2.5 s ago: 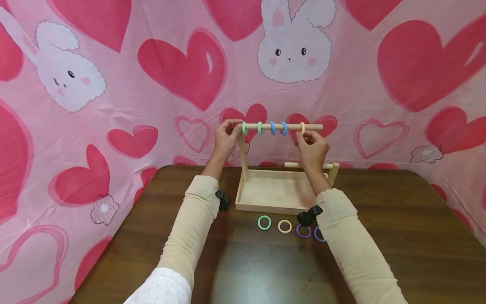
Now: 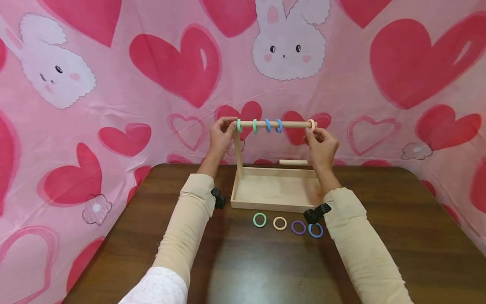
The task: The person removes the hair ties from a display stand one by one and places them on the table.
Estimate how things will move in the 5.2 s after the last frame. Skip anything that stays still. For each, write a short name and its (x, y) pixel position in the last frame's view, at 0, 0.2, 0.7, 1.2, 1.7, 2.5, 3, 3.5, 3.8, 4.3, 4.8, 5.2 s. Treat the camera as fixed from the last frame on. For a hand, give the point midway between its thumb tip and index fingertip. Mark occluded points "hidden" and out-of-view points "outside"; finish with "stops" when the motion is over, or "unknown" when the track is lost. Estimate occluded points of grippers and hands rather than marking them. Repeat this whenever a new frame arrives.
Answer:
peach hair tie: (312, 126) (312, 125) (313, 125) (315, 125) (320, 126) (330, 132) (330, 136) (330, 144) (331, 147) (331, 155) (327, 167) (324, 176)
right hand: (309, 127) (309, 127) (311, 127) (313, 126) (318, 126) (330, 132) (332, 139) (333, 147) (333, 149) (334, 158) (331, 170) (328, 180)

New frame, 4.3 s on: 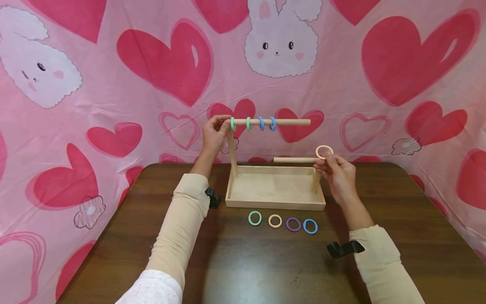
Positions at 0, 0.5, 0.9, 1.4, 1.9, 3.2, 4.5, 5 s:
peach hair tie: (324, 152) (321, 164) (318, 173) (313, 190) (311, 208) (310, 247) stops
right hand: (327, 155) (325, 166) (321, 177) (318, 194) (316, 213) (317, 253) (309, 222) (287, 188)

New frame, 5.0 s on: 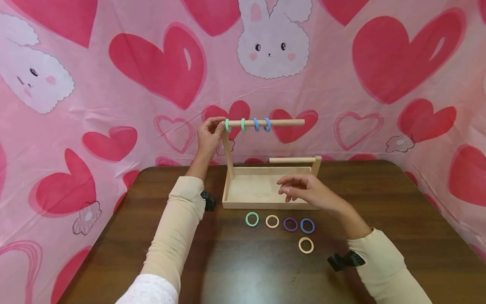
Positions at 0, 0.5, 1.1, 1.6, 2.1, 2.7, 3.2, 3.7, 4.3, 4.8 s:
blue hair tie: (268, 125) (268, 125) (268, 125) (268, 124) (271, 124) (273, 123) (275, 124) (277, 124) (285, 122) (290, 122)
right hand: (283, 188) (278, 148) (275, 134) (268, 128) (265, 126) (268, 126) (271, 125) (276, 125) (282, 124) (287, 124)

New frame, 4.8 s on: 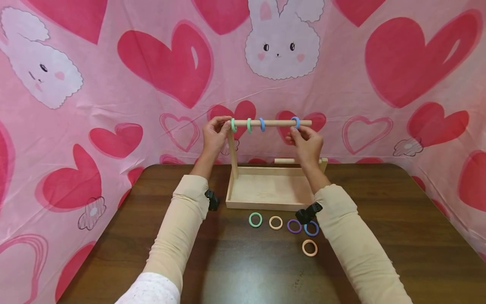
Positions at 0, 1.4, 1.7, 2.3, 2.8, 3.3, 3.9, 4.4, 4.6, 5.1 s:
blue hair tie: (297, 123) (312, 123) (316, 126) (315, 136) (306, 156) (299, 180) (286, 212) (282, 239) stops
right hand: (293, 125) (309, 125) (314, 126) (314, 138) (307, 158) (301, 183) (290, 217) (286, 245) (286, 249) (290, 247)

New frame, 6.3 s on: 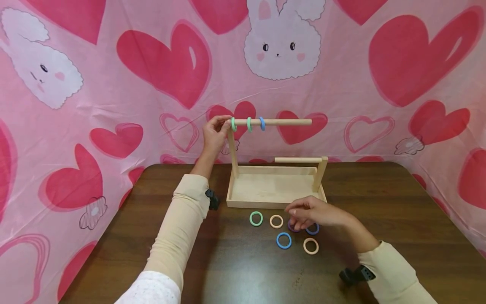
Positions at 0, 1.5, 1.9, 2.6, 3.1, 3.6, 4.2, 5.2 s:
blue hair tie: (263, 123) (263, 123) (263, 123) (262, 124) (264, 124) (269, 124) (278, 124) (288, 124)
right hand: (289, 215) (276, 139) (270, 133) (261, 128) (264, 127) (269, 127) (277, 127) (288, 127)

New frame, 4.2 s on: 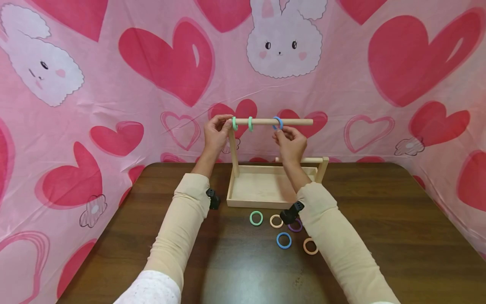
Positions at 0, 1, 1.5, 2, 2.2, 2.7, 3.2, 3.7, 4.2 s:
blue hair tie: (279, 123) (289, 123) (297, 123) (305, 122) (307, 122) (314, 123) (315, 129) (314, 138) (307, 155)
right hand: (279, 126) (289, 126) (298, 126) (304, 126) (307, 126) (313, 128) (315, 133) (314, 142) (309, 160)

